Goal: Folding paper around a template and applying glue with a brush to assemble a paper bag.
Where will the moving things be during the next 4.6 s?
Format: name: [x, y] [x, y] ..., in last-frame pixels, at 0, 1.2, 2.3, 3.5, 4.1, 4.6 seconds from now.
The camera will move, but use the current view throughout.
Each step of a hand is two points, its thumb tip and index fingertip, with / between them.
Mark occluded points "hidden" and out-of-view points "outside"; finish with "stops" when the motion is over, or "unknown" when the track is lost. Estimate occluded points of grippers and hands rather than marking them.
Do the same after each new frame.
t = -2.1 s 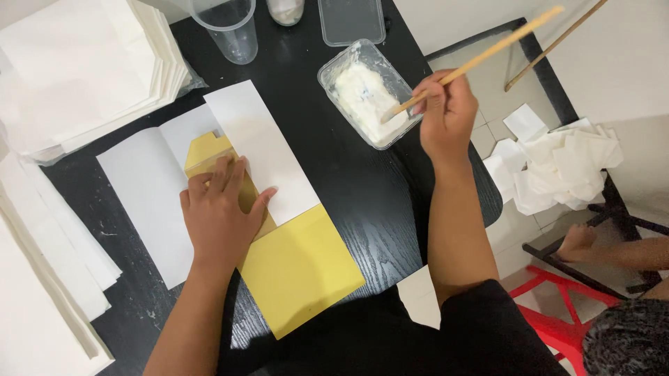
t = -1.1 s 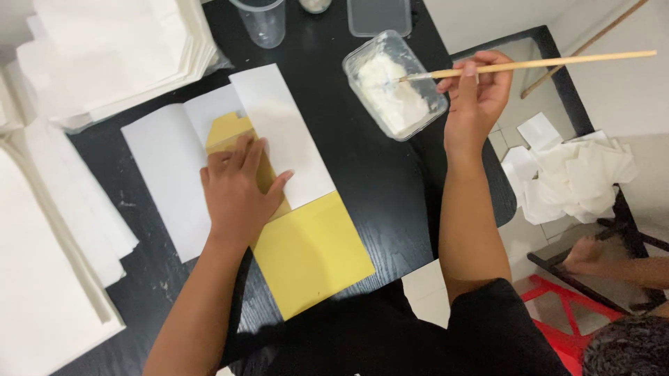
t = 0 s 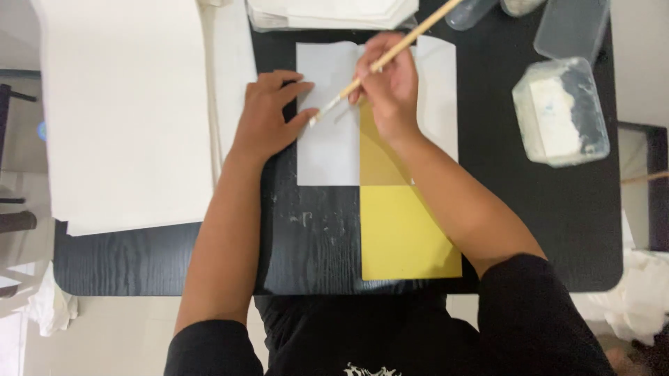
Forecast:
wooden glue brush: [385, 60] [354, 96] [384, 72] [377, 71] [379, 68] [370, 57]
left hand: [315, 112]/[311, 85] [310, 112]/[310, 92] [305, 107]/[310, 89] [302, 103]/[304, 88] [302, 103]/[305, 88] [298, 99]/[304, 88]
right hand: [359, 68]/[370, 52] [312, 152]/[309, 140] [327, 116]/[330, 103] [327, 115]/[330, 95] [328, 111]/[330, 94] [323, 103]/[328, 93]

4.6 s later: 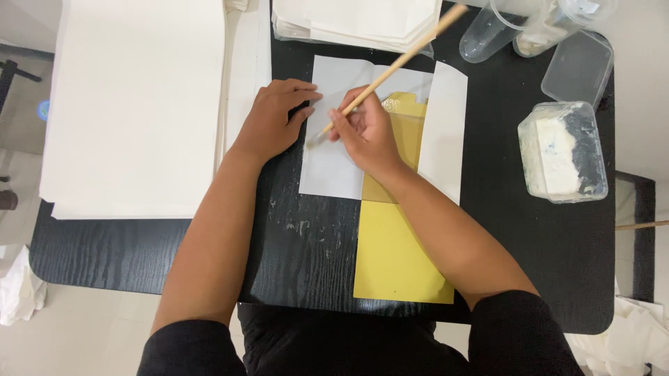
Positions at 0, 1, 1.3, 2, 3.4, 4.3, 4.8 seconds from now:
wooden glue brush: [386, 75] [399, 86] [396, 85] [396, 87] [457, 94] [395, 66] [403, 65]
left hand: [309, 108]/[317, 98] [309, 107]/[314, 96] [306, 105]/[314, 95] [303, 104]/[314, 91] [395, 210]/[383, 149] stops
right hand: [334, 113]/[341, 105] [345, 108]/[354, 100] [344, 112]/[351, 102] [340, 117]/[349, 105] [385, 83]/[394, 83] [338, 106]/[342, 101] [342, 91]/[344, 89]

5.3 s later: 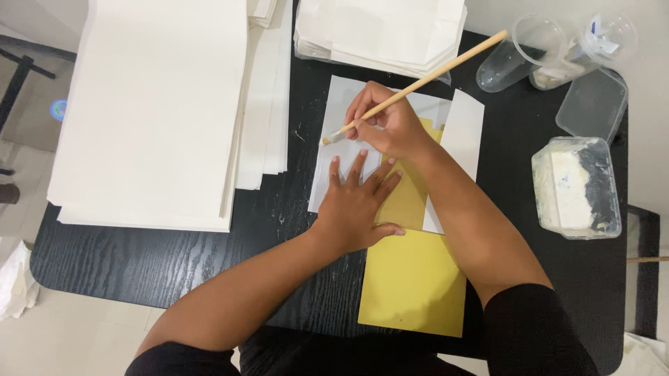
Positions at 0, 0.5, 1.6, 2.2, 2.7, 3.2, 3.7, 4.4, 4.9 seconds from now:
wooden glue brush: [414, 88] [423, 82] [425, 64] [431, 74] [433, 72] [436, 80] [426, 83] [434, 73] [432, 73]
right hand: [352, 124]/[359, 119] [357, 107]/[364, 107] [363, 85]/[368, 92] [364, 85]/[369, 86] [366, 88]/[368, 88] [366, 90]/[369, 92] [364, 91]/[366, 98] [372, 71]/[375, 82] [369, 75]/[373, 87]

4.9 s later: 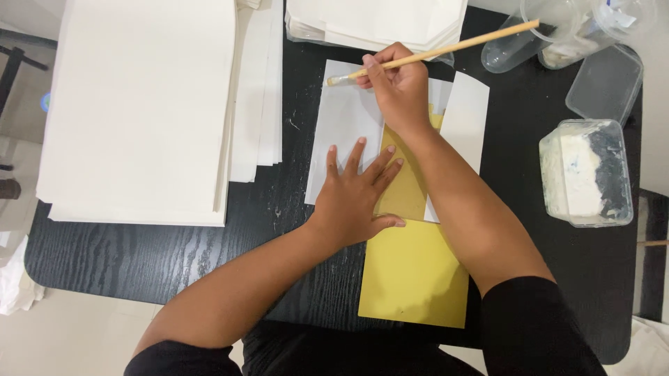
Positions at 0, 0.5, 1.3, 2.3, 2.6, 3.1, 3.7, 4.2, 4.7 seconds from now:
wooden glue brush: [433, 53] [434, 61] [440, 51] [424, 68] [428, 75] [412, 78] [436, 48] [503, 168] [653, 181]
white paper sheet: [378, 138] [378, 139] [378, 138] [378, 138] [379, 137] [378, 137] [379, 138] [385, 142] [406, 146]
left hand: [404, 226]/[398, 161] [405, 227]/[400, 162] [405, 226]/[400, 161] [405, 225]/[400, 159] [404, 224]/[400, 159] [404, 224]/[400, 160] [408, 222]/[400, 160] [402, 224]/[398, 163] [425, 215]/[418, 165]
right hand: [365, 57]/[370, 70] [369, 62]/[371, 64] [373, 52]/[379, 68] [364, 63]/[361, 62] [365, 65]/[367, 64] [363, 66]/[360, 69] [355, 73]/[359, 75] [458, 132]/[446, 123] outside/[663, 140]

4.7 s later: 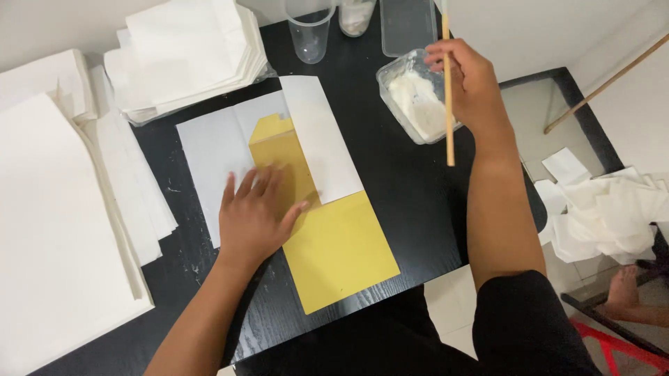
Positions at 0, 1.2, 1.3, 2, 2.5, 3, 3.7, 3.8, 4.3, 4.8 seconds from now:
wooden glue brush: [447, 81] [422, 95] stops
left hand: [305, 202]/[280, 167] [340, 179]/[312, 172] [322, 171]/[295, 171] [254, 120]/[227, 105] [254, 110]/[218, 101] [254, 110]/[218, 100] [200, 128]/[164, 105] [197, 141]/[153, 124] [204, 157]/[166, 139] [273, 245]/[202, 195]
right hand: [448, 55]/[427, 51] [327, 131]/[312, 106] [321, 133]/[311, 103] [305, 138]/[303, 107] [310, 137]/[305, 108] [309, 138]/[305, 108] [308, 135]/[304, 107] [308, 136]/[304, 107] stops

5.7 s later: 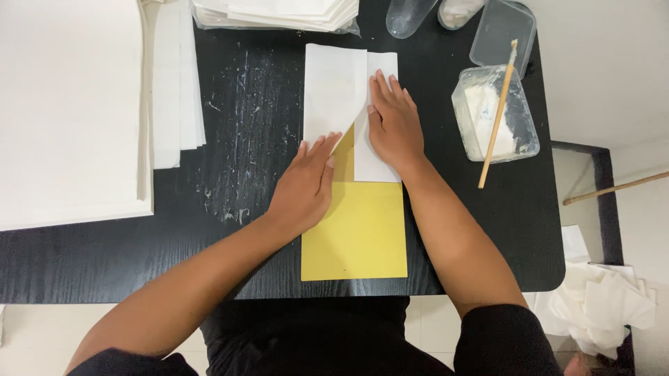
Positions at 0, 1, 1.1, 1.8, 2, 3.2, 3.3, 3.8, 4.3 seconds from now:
white paper sheet: [348, 113] [351, 113] [352, 114] [351, 116] [352, 116] [349, 113] [344, 120] [345, 128] [344, 131]
yellow cardboard template: [352, 189] [352, 189] [352, 189] [352, 189] [352, 189] [346, 192] [343, 200] [346, 206] [344, 207]
left hand: [332, 161]/[341, 134] [364, 173]/[360, 131] [367, 165]/[362, 119] [369, 84]/[368, 52] [363, 127]/[377, 97] [321, 142]/[314, 104] [311, 133]/[304, 102] [332, 181]/[337, 137] [357, 121]/[356, 80]
right hand: [373, 106]/[371, 78] [376, 105]/[382, 71] [376, 103]/[382, 71] [380, 102]/[381, 72] [383, 103]/[381, 73] [387, 98]/[384, 82] [379, 103]/[378, 85] [358, 108]/[375, 75] [376, 110]/[375, 78]

